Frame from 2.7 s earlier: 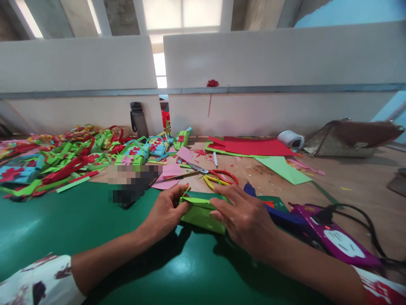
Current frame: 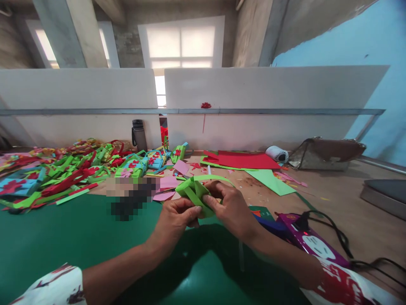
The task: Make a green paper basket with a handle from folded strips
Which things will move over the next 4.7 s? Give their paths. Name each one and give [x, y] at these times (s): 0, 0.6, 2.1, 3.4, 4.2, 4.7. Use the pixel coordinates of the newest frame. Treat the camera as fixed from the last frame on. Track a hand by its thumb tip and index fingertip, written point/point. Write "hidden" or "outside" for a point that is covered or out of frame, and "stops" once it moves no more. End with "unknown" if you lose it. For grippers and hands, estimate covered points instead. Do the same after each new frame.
green paper basket: [197, 196] [195, 199] [199, 206] [195, 207] [198, 213] [204, 217]
left hand: [203, 208]/[203, 213] [205, 210]/[206, 217] [193, 222]/[183, 234] [194, 213]/[197, 196] [193, 205]/[193, 199] [196, 201]/[197, 186]
right hand: [204, 197]/[200, 192] [211, 203]/[199, 193] [213, 207]/[206, 210] [203, 210]/[199, 204] [207, 196]/[203, 202] [210, 197]/[209, 205]

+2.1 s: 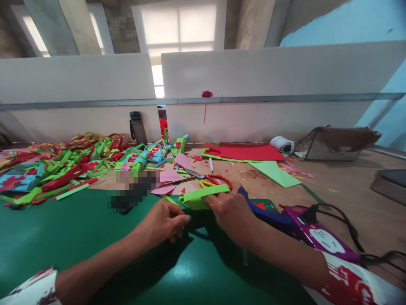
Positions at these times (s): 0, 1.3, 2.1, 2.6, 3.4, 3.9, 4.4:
green paper basket: [200, 200] [196, 201] [200, 208] [206, 212] [212, 219] [197, 213] [196, 217]
left hand: [194, 217]/[184, 229] [195, 207]/[198, 190] [194, 200]/[194, 194] [197, 196]/[198, 179] [204, 200]/[208, 205] [196, 192]/[195, 199] [197, 195]/[197, 201]
right hand: [215, 200]/[207, 203] [204, 204]/[200, 198] [208, 190]/[205, 196] [212, 191]/[210, 200] [209, 191]/[208, 199] [204, 194]/[192, 191] [204, 199]/[194, 194]

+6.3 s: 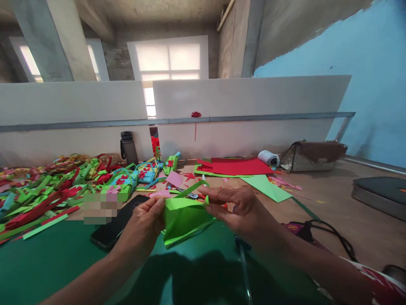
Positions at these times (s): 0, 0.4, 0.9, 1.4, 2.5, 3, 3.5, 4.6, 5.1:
green paper basket: [187, 218] [193, 222] [194, 235] [190, 239] [190, 252] [189, 250] [189, 252] [191, 219] [189, 223]
left hand: [173, 199]/[174, 201] [176, 204]/[178, 211] [197, 215]/[201, 212] [196, 218]/[200, 220] [198, 223]/[198, 231] [197, 222]/[195, 231] [193, 220]/[194, 229] [174, 211]/[179, 202] [170, 209]/[178, 206]
right hand: [206, 206]/[193, 189] [207, 206]/[191, 201] [205, 213]/[193, 215] [205, 215]/[195, 213] [206, 220]/[200, 228] [205, 220]/[192, 222] [197, 225]/[194, 224] [210, 198]/[213, 208] [207, 201]/[211, 211]

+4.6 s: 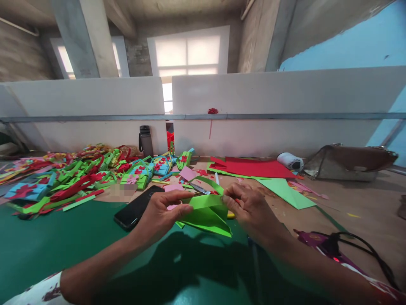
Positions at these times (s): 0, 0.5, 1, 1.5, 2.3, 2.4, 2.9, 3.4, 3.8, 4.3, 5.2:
green paper basket: [206, 213] [204, 218] [206, 221] [205, 226] [203, 234] [204, 235] [208, 241] [207, 240] [206, 242] [207, 240] [210, 234]
left hand: [191, 204]/[194, 196] [186, 202]/[193, 200] [194, 208]/[196, 210] [192, 204]/[188, 217] [192, 209]/[191, 220] [192, 208]/[191, 219] [199, 219]/[203, 217] [192, 221]/[200, 218] [195, 222]/[199, 231] [196, 218]/[198, 232] [188, 213]/[195, 221]
right hand: [226, 196]/[229, 206] [223, 198]/[227, 209] [222, 201]/[224, 210] [222, 203]/[226, 212] [211, 215]/[213, 231] [211, 213]/[215, 231] [209, 217]/[213, 234] [209, 217]/[211, 233] [208, 221]/[216, 238] [208, 221]/[208, 233] [214, 216]/[212, 225]

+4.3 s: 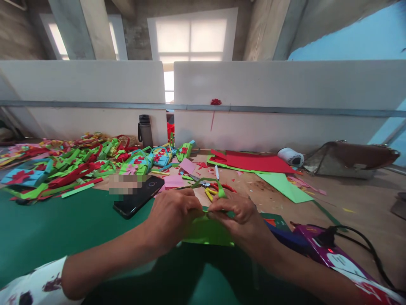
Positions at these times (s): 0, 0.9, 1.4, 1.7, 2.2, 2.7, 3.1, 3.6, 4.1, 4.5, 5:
green paper basket: [207, 230] [211, 224] [211, 222] [208, 233] [202, 229] [199, 227] [200, 225] [199, 223] [204, 232] [198, 220] [198, 203]
left hand: [196, 208]/[198, 221] [189, 204]/[196, 211] [192, 202]/[196, 203] [201, 207]/[204, 218] [191, 203]/[192, 218] [191, 200]/[190, 212] [192, 201]/[195, 213] [188, 200]/[193, 210] [204, 208]/[213, 215] [181, 199]/[188, 209] [177, 196]/[188, 177]
right hand: [209, 211]/[208, 222] [215, 207]/[213, 216] [215, 205]/[211, 211] [212, 211]/[207, 218] [221, 207]/[215, 216] [229, 206]/[217, 214] [216, 206]/[215, 217] [226, 204]/[218, 211] [220, 211]/[211, 217] [228, 201]/[220, 209] [224, 194]/[223, 203]

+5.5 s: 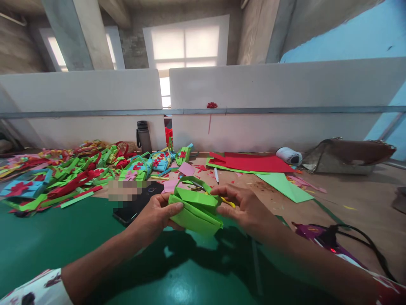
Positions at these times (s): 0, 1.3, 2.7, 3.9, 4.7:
green paper basket: [196, 210] [200, 213] [202, 224] [197, 221] [193, 215]
left hand: [186, 205]/[189, 199] [191, 208]/[180, 187] [191, 222]/[187, 215] [200, 221]/[195, 201] [195, 210]/[203, 209]
right hand: [217, 207]/[209, 197] [221, 211]/[204, 198] [213, 219]/[202, 213] [207, 224]/[200, 206] [212, 224]/[196, 212]

